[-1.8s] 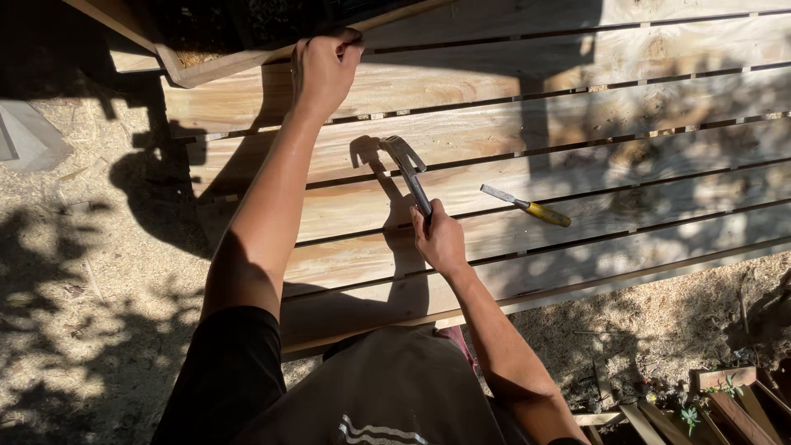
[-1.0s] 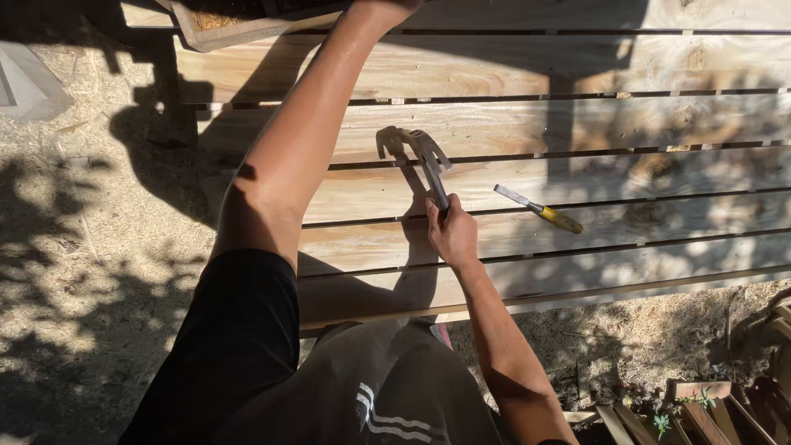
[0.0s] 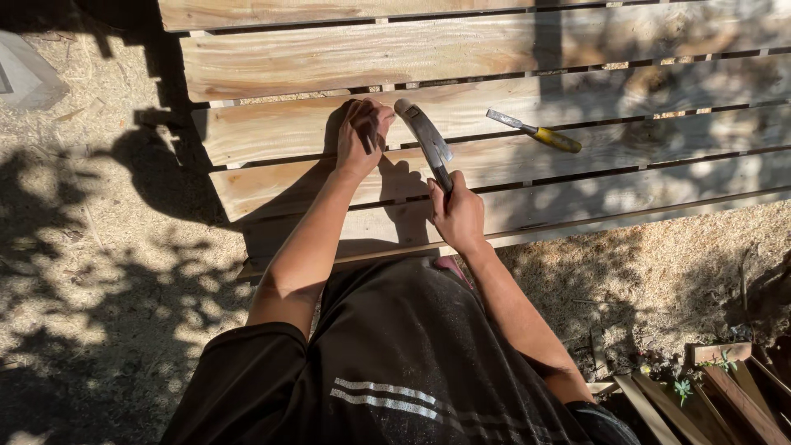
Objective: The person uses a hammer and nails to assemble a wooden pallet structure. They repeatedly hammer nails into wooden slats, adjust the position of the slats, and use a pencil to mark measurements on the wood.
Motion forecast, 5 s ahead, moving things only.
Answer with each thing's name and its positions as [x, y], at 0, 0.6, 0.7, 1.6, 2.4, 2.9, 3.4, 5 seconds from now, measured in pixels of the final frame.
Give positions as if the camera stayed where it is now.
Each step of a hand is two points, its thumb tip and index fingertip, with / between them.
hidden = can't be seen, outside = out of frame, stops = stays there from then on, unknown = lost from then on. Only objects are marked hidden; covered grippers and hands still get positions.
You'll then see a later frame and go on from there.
claw hammer with black handle: [429, 143] [420, 141] [434, 149] [475, 119] [436, 151] [555, 81] [495, 140] [438, 194]
left hand: [388, 119]/[389, 115] outside unknown
right hand: [430, 176]/[449, 189] [421, 175]/[434, 190] [432, 182]/[441, 198] [488, 134]/[459, 160] [451, 149]/[439, 184] [489, 160]/[476, 161] [473, 205]/[464, 211] [453, 230]/[460, 232]

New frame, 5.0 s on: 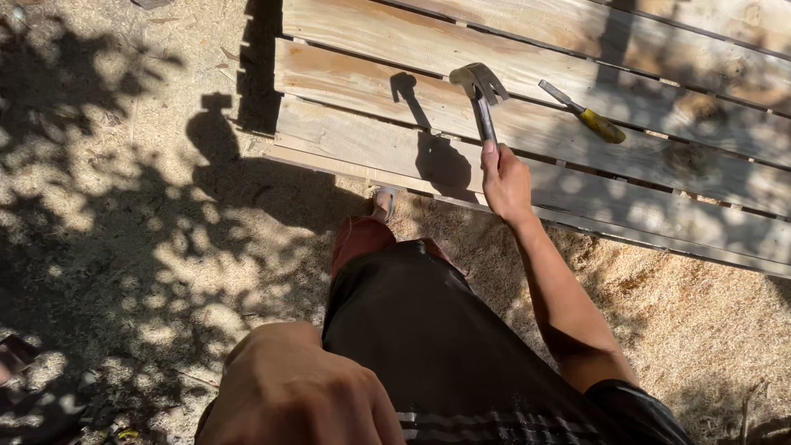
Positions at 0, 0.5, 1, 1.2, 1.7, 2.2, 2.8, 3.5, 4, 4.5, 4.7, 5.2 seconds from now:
claw hammer with black handle: [482, 109] [599, 100] [468, 94] [408, 90] [139, 22] outside outside outside outside outside outside outside
yellow-handled chisel: [583, 112] [513, 98] [434, 81] [399, 73] [155, 23] outside outside outside outside outside outside outside
left hand: outside outside [225, 348]/[232, 353] [239, 365]/[250, 370] outside/[21, 174] outside outside outside outside outside outside outside
right hand: [486, 146]/[487, 165] [607, 143]/[624, 133] [469, 104]/[465, 100] [391, 110]/[387, 110] [127, 46]/[141, 60] outside outside outside outside outside outside outside

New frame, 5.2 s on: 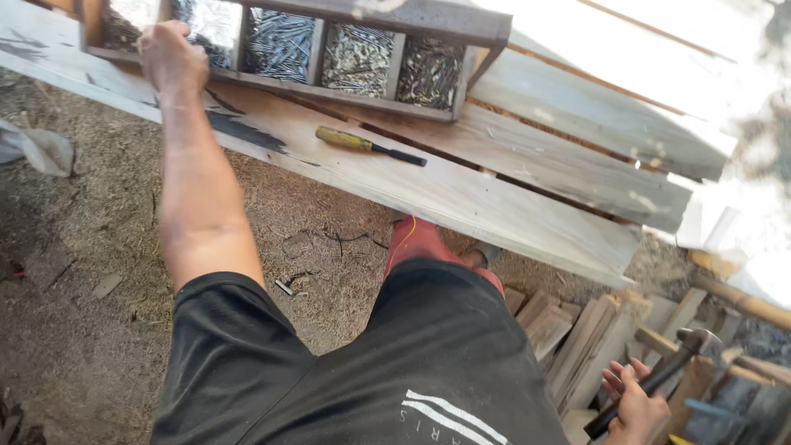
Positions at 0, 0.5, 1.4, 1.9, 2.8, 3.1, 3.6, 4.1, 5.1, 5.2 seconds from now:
claw hammer with black handle: [661, 375] [645, 361] [632, 280] [598, 227] [556, 186] [558, 162] [557, 154] [556, 179] [581, 94] [622, 72]
wooden compartment box of nails: [282, 47] [282, 47] [282, 47] [282, 47] [282, 47] [282, 47] [267, 35] [262, 23] stops
left hand: [189, 46]/[200, 43] [199, 53]/[199, 49] [444, 167]/[448, 165] [558, 242]/[560, 227] [499, 154]/[499, 147] [492, 146]/[493, 141] [475, 35]/[471, 37] [481, 89]/[485, 82] [528, 82]/[530, 76] [523, 84]/[525, 77]
right hand: [629, 374]/[633, 369] [615, 355]/[616, 350] [593, 288]/[588, 286] [570, 250]/[567, 259] [539, 224]/[545, 221] [544, 208]/[548, 216] [545, 202]/[551, 207] [539, 213]/[547, 220] [577, 136]/[579, 143] [596, 136]/[593, 141]

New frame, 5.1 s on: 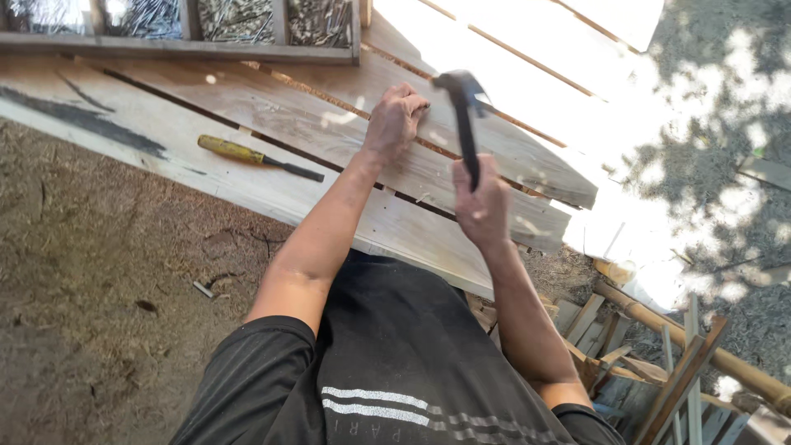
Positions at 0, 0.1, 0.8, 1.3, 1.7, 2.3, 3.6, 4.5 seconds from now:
claw hammer with black handle: [465, 124] [496, 108] [457, 120] [467, 136] [444, 142] [473, 143] [554, 23] [471, 105]
yellow-handled chisel: [260, 158] [260, 158] [260, 158] [260, 158] [260, 158] [260, 158] [258, 152] [76, 54]
left hand: [423, 104]/[426, 99] [419, 106]/[421, 99] [44, 8]/[44, 9] outside outside [435, 48]/[437, 50] [294, 176]/[292, 149] [130, 27]/[140, 9]
right hand: [460, 164]/[464, 170] [473, 166]/[473, 170] [446, 154]/[460, 165] [447, 148]/[458, 155] [435, 171]/[446, 170] [454, 156]/[450, 177] [491, 103]/[482, 112] [458, 126]/[455, 153]

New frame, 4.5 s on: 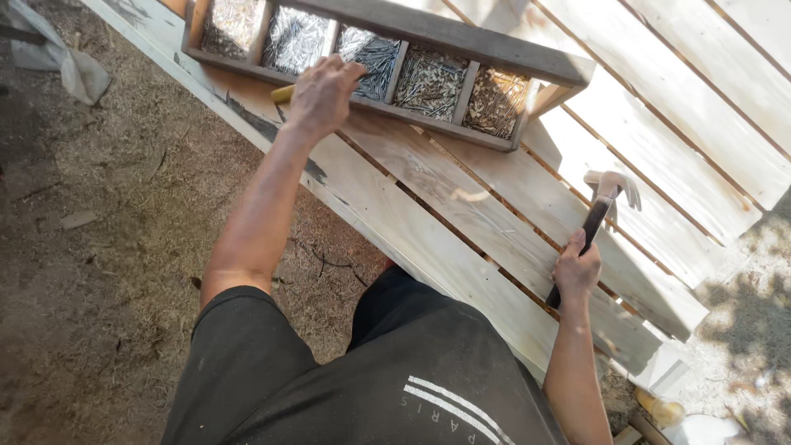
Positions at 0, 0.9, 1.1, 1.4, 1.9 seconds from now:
claw hammer with black handle: [596, 220] [587, 220] [587, 224] [586, 219] [603, 261]
yellow-handled chisel: [297, 91] [236, 70] [248, 69] [271, 69] hidden
left hand: [352, 87]/[363, 77] [231, 30]/[230, 30] [236, 22]/[237, 15] [335, 49]/[343, 37] [387, 59]/[381, 43]
right hand: [578, 234]/[566, 255] [571, 236]/[569, 249] [568, 237]/[568, 251] [569, 229]/[569, 243] [592, 263]/[575, 277]

